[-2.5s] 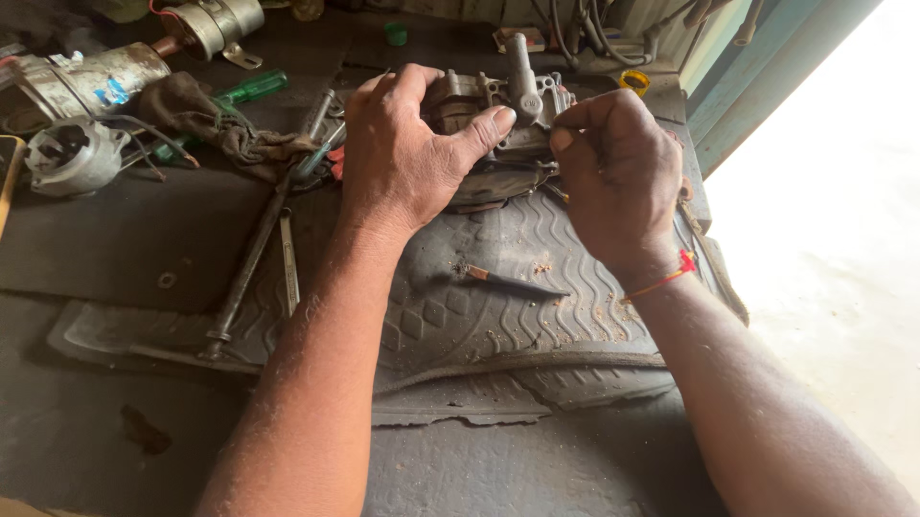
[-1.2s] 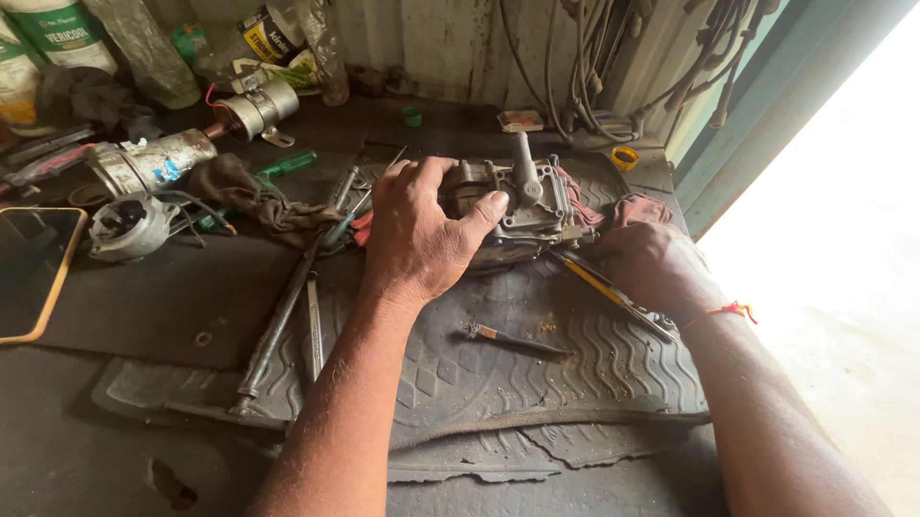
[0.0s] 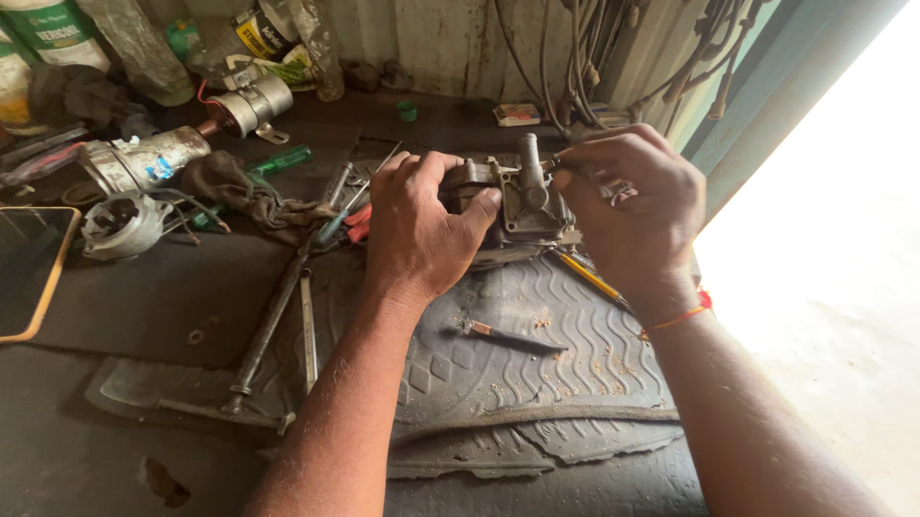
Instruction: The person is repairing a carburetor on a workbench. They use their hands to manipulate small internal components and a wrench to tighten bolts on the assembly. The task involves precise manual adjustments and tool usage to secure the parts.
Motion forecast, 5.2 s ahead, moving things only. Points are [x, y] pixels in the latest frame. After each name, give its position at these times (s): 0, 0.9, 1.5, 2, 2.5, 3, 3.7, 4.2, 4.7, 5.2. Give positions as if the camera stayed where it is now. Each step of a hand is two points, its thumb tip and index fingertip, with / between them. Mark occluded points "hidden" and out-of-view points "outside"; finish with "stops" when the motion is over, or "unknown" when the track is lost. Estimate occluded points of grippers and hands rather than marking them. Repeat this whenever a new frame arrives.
metal carburetor assembly with lever: [517, 213] [491, 214] [520, 209] [515, 204] [517, 209] [521, 209] stops
small metal bolt: [548, 164] [498, 184] hidden hidden hidden hidden hidden hidden hidden hidden
left hand: [494, 197]/[459, 169] [503, 203]/[467, 175] [491, 198]/[458, 167] [509, 175]/[484, 157] [505, 172]/[505, 160] [514, 168]/[501, 163] [510, 168]/[509, 162] [511, 168]/[505, 162] [512, 167]/[502, 164] [513, 166]/[494, 164]
right hand: [565, 172]/[569, 151] [522, 189]/[512, 173] [497, 263]/[551, 144] [490, 261]/[547, 148] [488, 263]/[545, 149] [488, 259]/[546, 150] [491, 256]/[548, 150] [493, 257]/[548, 153] [494, 256]/[547, 151] [506, 237]/[554, 147]

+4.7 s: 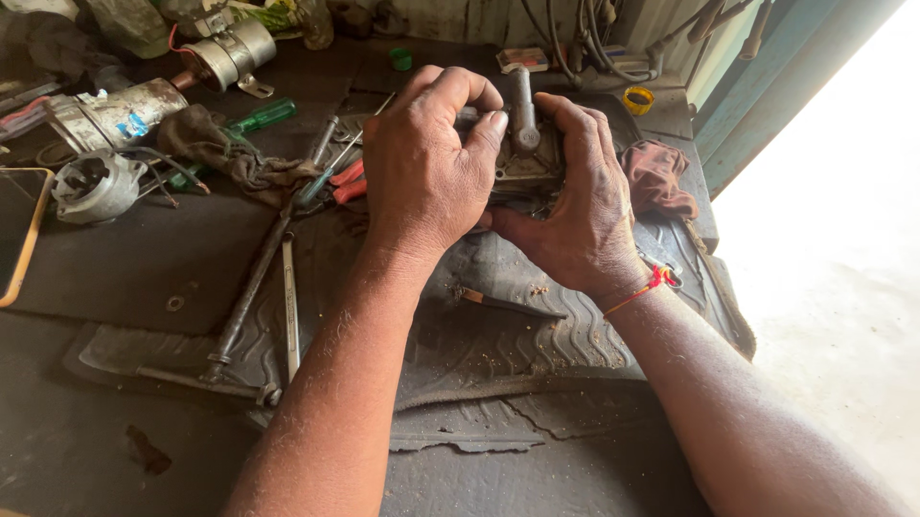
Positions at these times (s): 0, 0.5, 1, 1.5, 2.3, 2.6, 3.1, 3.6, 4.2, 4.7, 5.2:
right hand: [483, 217]/[543, 95] [493, 196]/[552, 89] stops

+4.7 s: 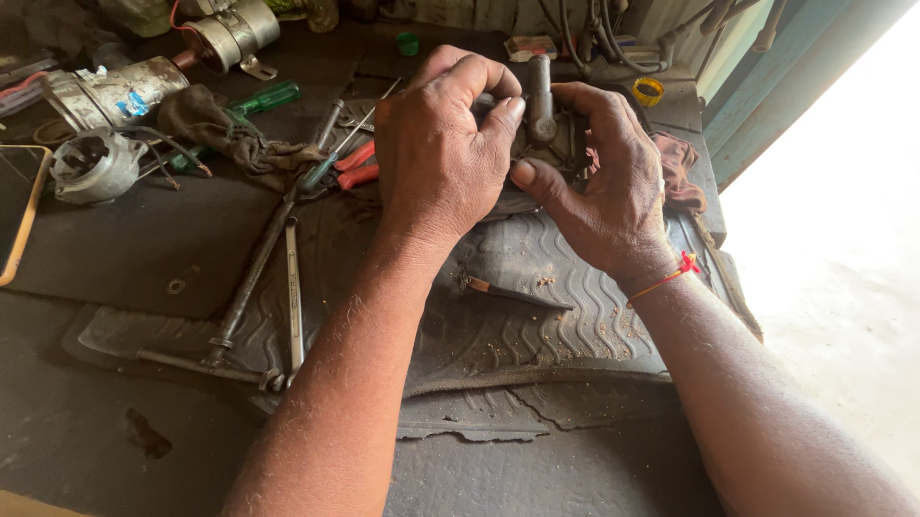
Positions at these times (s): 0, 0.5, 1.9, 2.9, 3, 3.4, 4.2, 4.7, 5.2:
metal carburetor assembly with lever: [530, 148] [529, 148] [525, 149] [515, 143] [516, 143] [518, 141] [517, 143] [517, 135] [507, 133]
silver double-ended ring wrench: hidden hidden [629, 238] [596, 218] [603, 220] [544, 307] stops
thin yellow-handled screwdriver: hidden hidden [617, 246] [617, 246] [617, 247] [564, 291] stops
small metal bolt: hidden hidden hidden hidden hidden hidden hidden [667, 102] [503, 119]
left hand: [519, 101]/[508, 98] [520, 101]/[494, 94] [514, 101]/[496, 98] [505, 94]/[484, 95] [506, 97]/[486, 94] [506, 94]/[485, 93] [506, 97]/[486, 96] [488, 104]/[488, 82] [473, 121]/[490, 83]
right hand: [503, 171]/[558, 87] [502, 172]/[556, 86] [654, 171]/[645, 165] [598, 227]/[602, 206] [594, 236]/[600, 201] [602, 220]/[591, 215] [611, 224]/[609, 215] [681, 108]/[672, 97] [529, 146]/[515, 110]

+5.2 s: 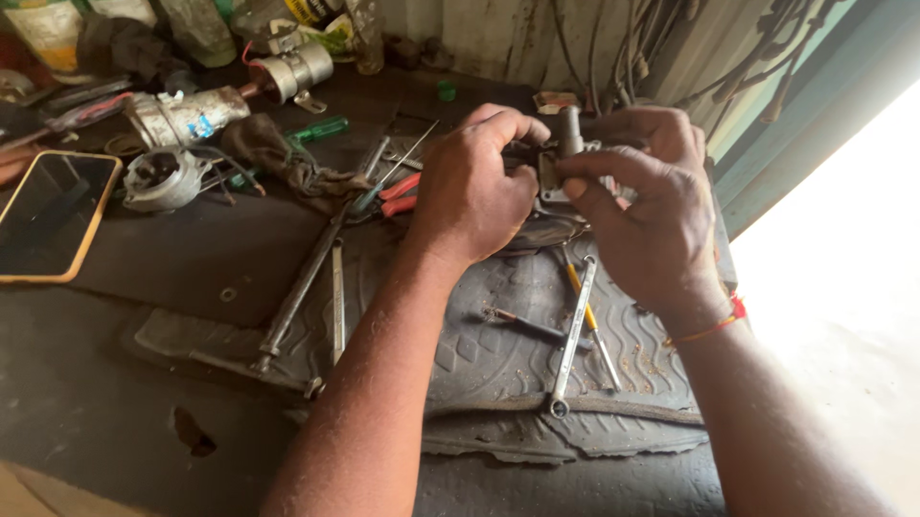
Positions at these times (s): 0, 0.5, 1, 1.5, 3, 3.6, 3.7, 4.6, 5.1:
metal carburetor assembly with lever: [551, 180] [552, 178] [563, 183] [566, 186] [571, 190] [574, 193] [579, 191] stops
left hand: [521, 168]/[539, 137] [520, 168]/[539, 133] [537, 182]/[546, 164] [552, 200]/[559, 182] [559, 204]/[560, 187] [569, 205]/[551, 181] [572, 204]/[553, 186] [566, 200]/[555, 188] [573, 198]/[554, 176]
right hand: [571, 192]/[563, 161] [559, 204]/[552, 171] [585, 194]/[594, 128] [579, 199]/[589, 132] [570, 201]/[597, 137] [583, 207]/[598, 139] [583, 207]/[600, 139] [580, 204]/[600, 138] [589, 204]/[600, 133]

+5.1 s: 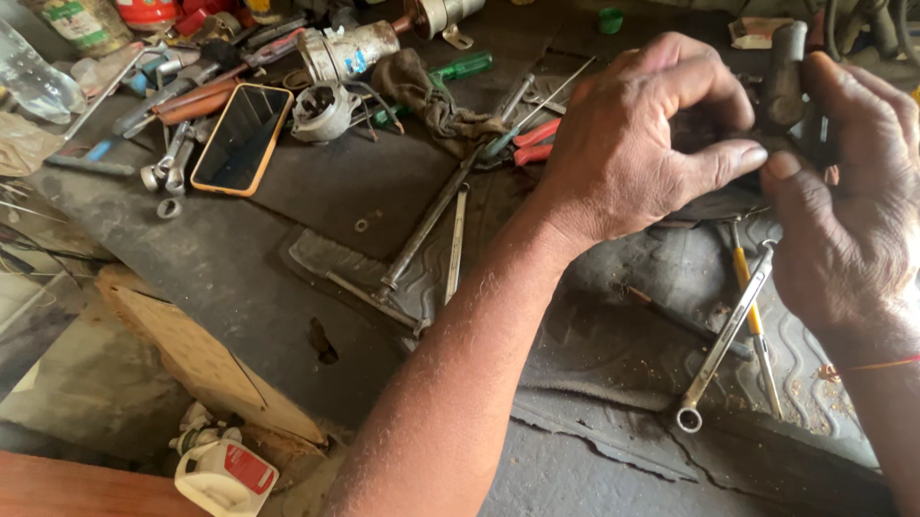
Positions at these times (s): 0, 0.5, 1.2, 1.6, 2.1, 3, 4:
metal carburetor assembly with lever: [766, 138] [767, 137] [759, 147] [760, 144] [756, 145] [750, 131] [748, 147]
left hand: [752, 157]/[729, 125] [748, 159]/[729, 128] [741, 163]/[737, 140] [743, 163]/[728, 141] [738, 156]/[715, 140] [727, 165]/[702, 135] [731, 165]/[716, 142]
right hand: [776, 167]/[820, 63] [774, 166]/[824, 61] [763, 166]/[820, 73] [762, 167]/[820, 73] [773, 172]/[807, 73] [799, 157]/[836, 62] [782, 167]/[813, 77]

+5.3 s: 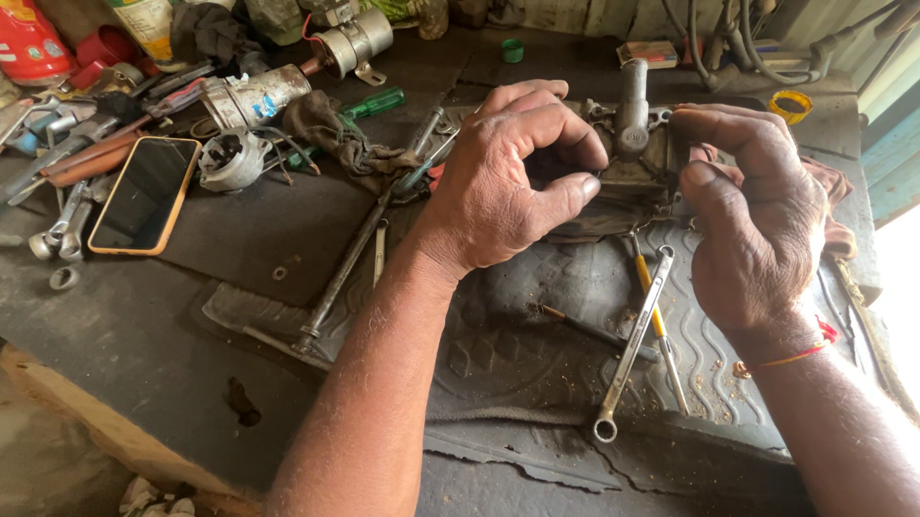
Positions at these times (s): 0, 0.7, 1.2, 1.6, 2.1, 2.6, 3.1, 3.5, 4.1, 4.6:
small dark bolt: hidden [726, 313] [718, 235] [710, 158] [701, 60] [669, 95] hidden hidden hidden hidden
left hand: [588, 188]/[589, 167] [594, 178]/[589, 165] [600, 180]/[587, 160] [600, 178]/[589, 159] [596, 178]/[585, 162] [600, 178]/[587, 161] stops
right hand: [699, 172]/[687, 120] [822, 143]/[790, 131] [718, 313]/[722, 290] [755, 179]/[745, 162] [739, 63]/[721, 44] [688, 89]/[678, 85] [695, 91]/[695, 89] [689, 114]/[686, 96] [685, 115]/[673, 82] [682, 119]/[668, 83]

